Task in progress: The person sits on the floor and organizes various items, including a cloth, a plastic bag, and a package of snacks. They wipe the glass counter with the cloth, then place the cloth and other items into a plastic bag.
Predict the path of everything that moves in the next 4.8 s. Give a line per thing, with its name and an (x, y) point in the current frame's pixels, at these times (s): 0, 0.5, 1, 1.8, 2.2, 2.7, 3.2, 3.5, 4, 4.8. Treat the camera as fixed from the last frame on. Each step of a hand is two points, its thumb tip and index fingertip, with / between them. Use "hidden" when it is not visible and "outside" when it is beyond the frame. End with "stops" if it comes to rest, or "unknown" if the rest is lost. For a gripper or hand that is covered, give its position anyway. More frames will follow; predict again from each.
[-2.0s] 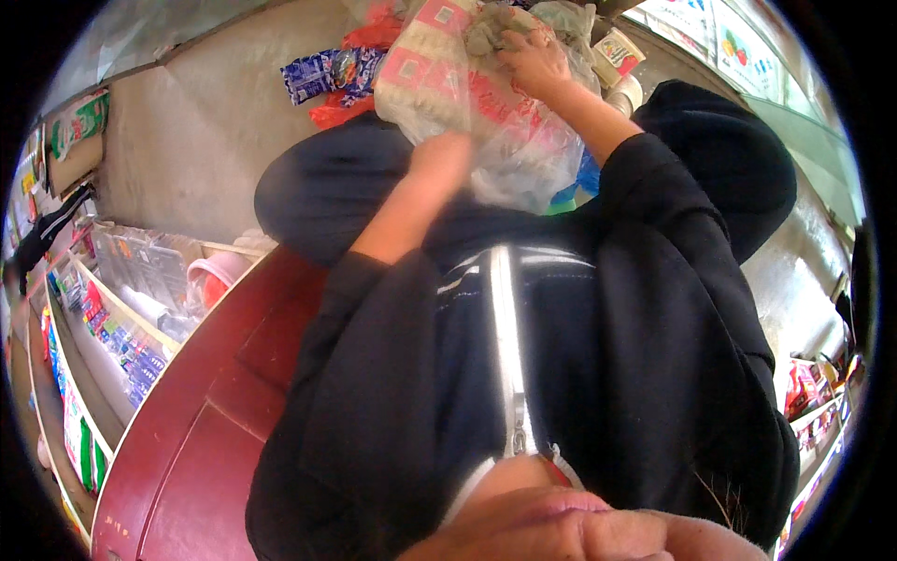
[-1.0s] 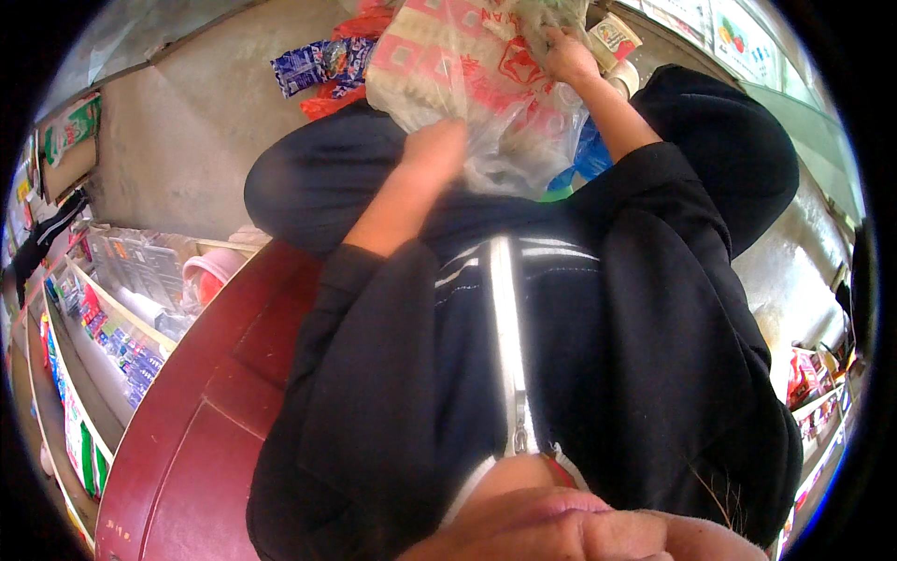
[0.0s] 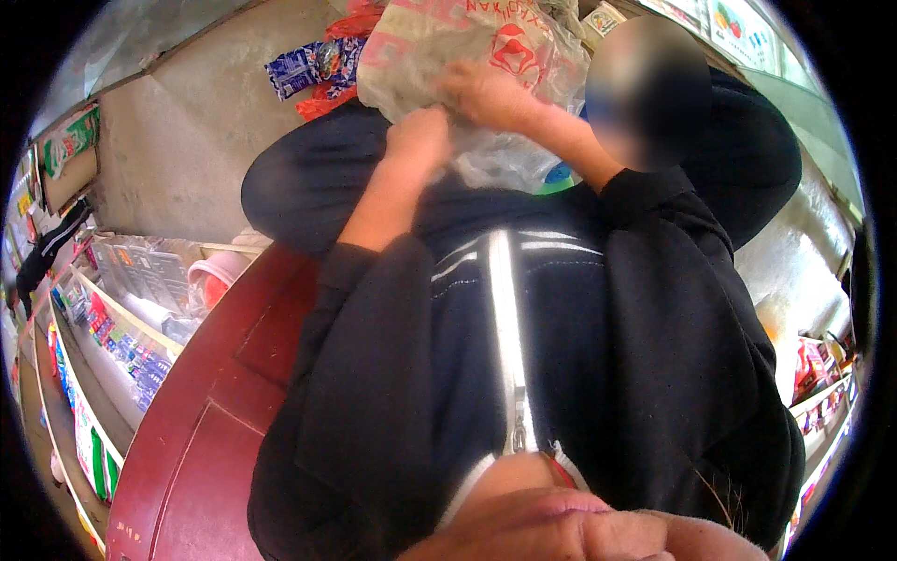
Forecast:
translucent white plastic bag with red print, holding packages: (469, 56) (474, 76) (466, 67) (499, 68) (510, 79) (535, 62) (506, 66) (500, 69) (494, 67) (485, 72)
grey-brown cleaning cloth: (418, 77) (552, 55) (551, 57) outside outside outside outside outside outside (547, 13)
left hand: (442, 132)/(438, 128) (437, 99)/(415, 89) (394, 47)/(396, 59) (472, 77)/(426, 47) (488, 84)/(457, 49) (470, 80)/(437, 48) (461, 83)/(434, 58) (452, 83)/(429, 59) (435, 83)/(424, 61) (419, 67)/(419, 59)
right hand: (469, 98)/(443, 81) (559, 91)/(552, 71) (546, 96)/(543, 75) outside outside (451, 62)/(423, 35) outside outside (554, 17)/(555, 6) (557, 38)/(560, 22)

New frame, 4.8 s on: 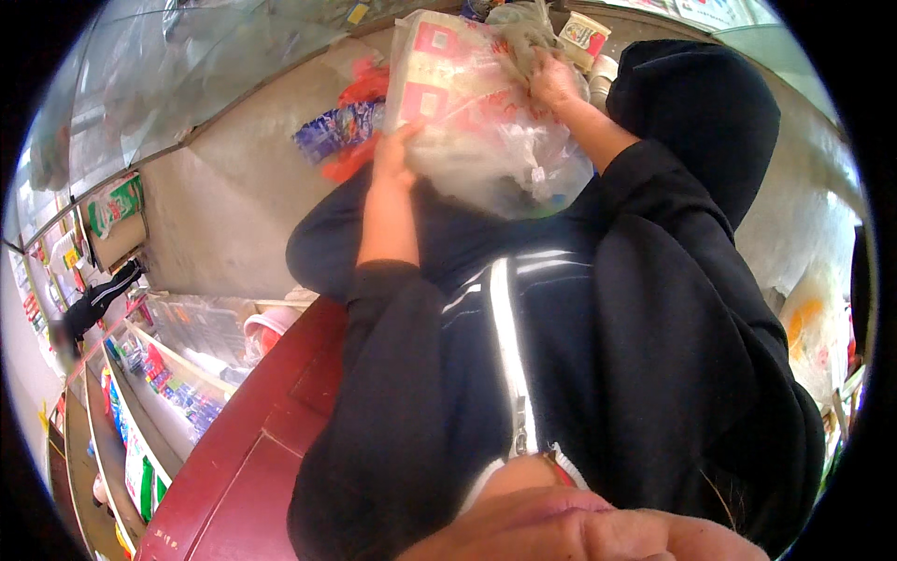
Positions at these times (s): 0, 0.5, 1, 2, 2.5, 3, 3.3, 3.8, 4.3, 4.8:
translucent white plastic bag with red print, holding packages: (479, 112) (458, 106) (458, 100) (451, 120) (454, 117) (454, 111) (454, 115) (454, 110) (412, 93) (400, 101)
grey-brown cleaning cloth: (524, 42) (571, 54) (567, 72) (470, 63) (566, 61) (524, 104) (564, 111) (565, 107) (550, 51) (451, 77)
left hand: (420, 120)/(421, 112) (358, 112)/(363, 109) (473, 136)/(474, 91) (419, 172)/(423, 155) (423, 170)/(422, 150) (424, 169)/(426, 146) (424, 172)/(425, 141) (548, 201)/(557, 171) (349, 130)/(368, 102) (343, 140)/(359, 113)
right hand: (539, 63)/(538, 47) (570, 62)/(579, 55) (566, 82)/(573, 75) (503, 105)/(488, 82) (558, 74)/(562, 57) (544, 141)/(535, 123) (567, 133)/(567, 125) (569, 98)/(572, 95) (558, 32)/(563, 22) (495, 102)/(475, 81)

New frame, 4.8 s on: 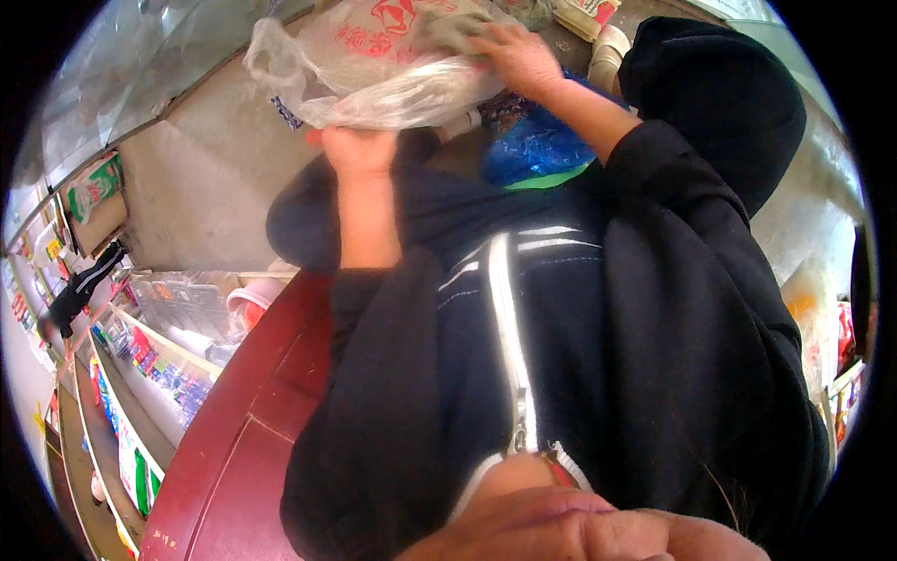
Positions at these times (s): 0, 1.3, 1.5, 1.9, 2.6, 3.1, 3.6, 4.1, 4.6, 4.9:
translucent white plastic bag with red print, holding packages: (392, 59) (382, 53) (391, 54) (382, 57) (373, 49) (358, 51) (395, 46) (432, 62) (417, 60) (456, 51)
grey-brown cleaning cloth: (451, 34) (363, 49) (457, 88) (506, 49) outside stops
left hand: (328, 100)/(347, 71) (308, 99)/(320, 74) (293, 105)/(302, 82) (274, 112)/(279, 84) (346, 77)/(364, 58) (424, 78)/(438, 64) (318, 81)/(281, 52) (385, 49)/(391, 17) (515, 89)/(535, 74) (541, 91)/(560, 70)
right hand: (496, 63)/(475, 41) (421, 91)/(390, 65) (498, 108)/(471, 101) (510, 52)/(507, 28) outside (466, 111)/(429, 60) (521, 48)/(496, 37) outside (532, 104)/(504, 80) (526, 95)/(509, 68)

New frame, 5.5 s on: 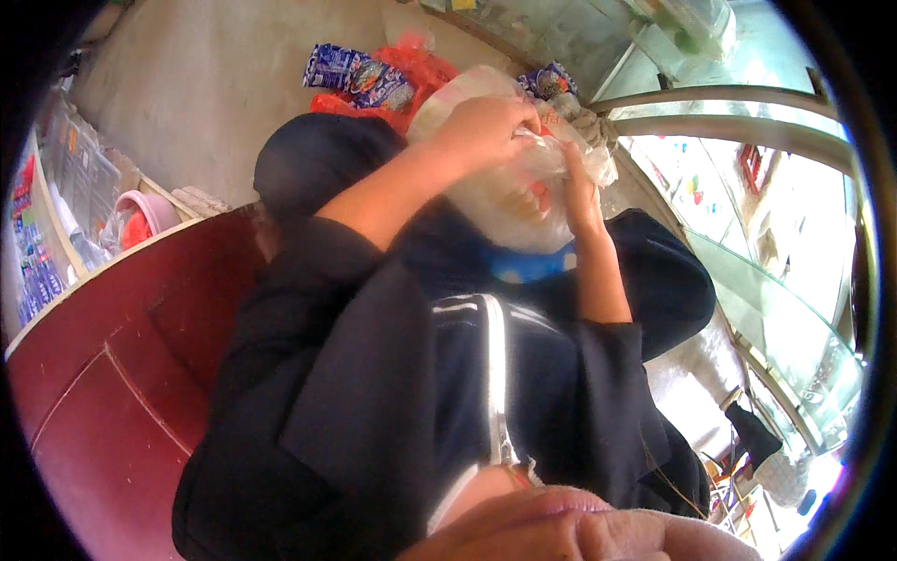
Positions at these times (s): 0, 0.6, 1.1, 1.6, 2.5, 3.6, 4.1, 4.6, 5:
translucent white plastic bag with red print, holding packages: (505, 165) (519, 158) (540, 172) (517, 156) (506, 151) (513, 168) (514, 172) (518, 171) (506, 167)
left hand: (530, 147)/(534, 130) (527, 178)/(564, 152) (505, 163)/(515, 158) (513, 147)/(521, 147) (466, 81)/(463, 84) (541, 167)/(548, 156) (536, 144)/(534, 140) (530, 161)/(531, 155) (511, 171)/(526, 155)
right hand: (568, 145)/(543, 148) (533, 194)/(535, 179) (538, 183)/(529, 164) (519, 197)/(512, 168) (530, 203)/(528, 187) (523, 170)/(522, 150) (531, 159)/(522, 159) (548, 161)/(545, 146) (531, 176)/(532, 167)

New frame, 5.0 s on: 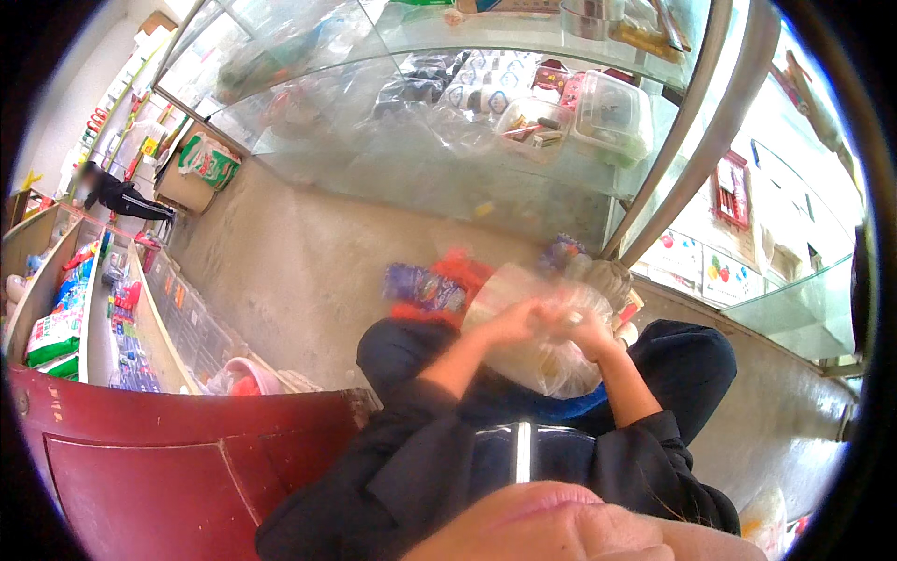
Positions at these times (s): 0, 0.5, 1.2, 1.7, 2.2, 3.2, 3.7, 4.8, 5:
translucent white plastic bag with red print, holding packages: (538, 331) (545, 323) (532, 333) (539, 331) (541, 320) (517, 285) (536, 217) (485, 174) (485, 175)
left hand: (545, 333)/(553, 317) (564, 339)/(572, 312) (562, 326)/(557, 324) (561, 304)/(556, 308) (532, 285)/(531, 290) (519, 287)/(514, 276) (536, 299)/(537, 295) (513, 303)/(516, 290) (508, 303)/(511, 289)
right hand: (555, 331)/(554, 324) (563, 338)/(558, 313) (559, 324)/(555, 313) (555, 332)/(554, 327) (548, 350)/(545, 332) (591, 307)/(578, 306) (580, 215)/(571, 218) (519, 173)/(535, 193) (501, 177)/(508, 192)

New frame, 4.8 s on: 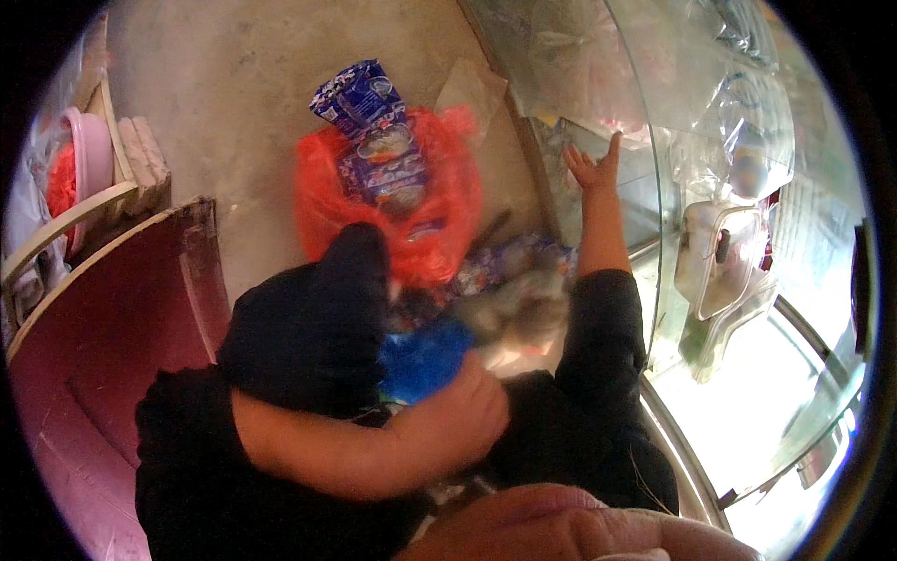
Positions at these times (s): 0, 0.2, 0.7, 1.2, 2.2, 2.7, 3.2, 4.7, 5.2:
translucent white plastic bag with red print, holding packages: (589, 77) (584, 73) (614, 83) (595, 77) hidden hidden hidden hidden hidden
grey-brown cleaning cloth: (530, 309) (530, 309) (530, 309) (530, 309) (530, 309) (530, 309) (552, 319) (518, 406) (520, 399)
red plastic bag: (399, 199) (399, 199) (399, 199) (399, 199) (399, 199) (399, 199) (399, 199) (438, 225) (468, 281)
left hand: (476, 430)/(492, 398) (471, 424)/(490, 390) (470, 413)/(489, 373) (474, 422)/(491, 384) (441, 356)/(454, 340) (456, 337)/(474, 314) (449, 329)/(464, 306) (406, 292)/(424, 272) (495, 327)/(507, 305)
right hand: (621, 138)/(598, 154) (597, 102)/(577, 111) (594, 116)/(598, 105) (603, 125)/(600, 123) (498, 308)/(505, 301) (507, 290)/(508, 281) (544, 321)/(534, 316) (552, 390)/(546, 374) (552, 383)/(543, 365)

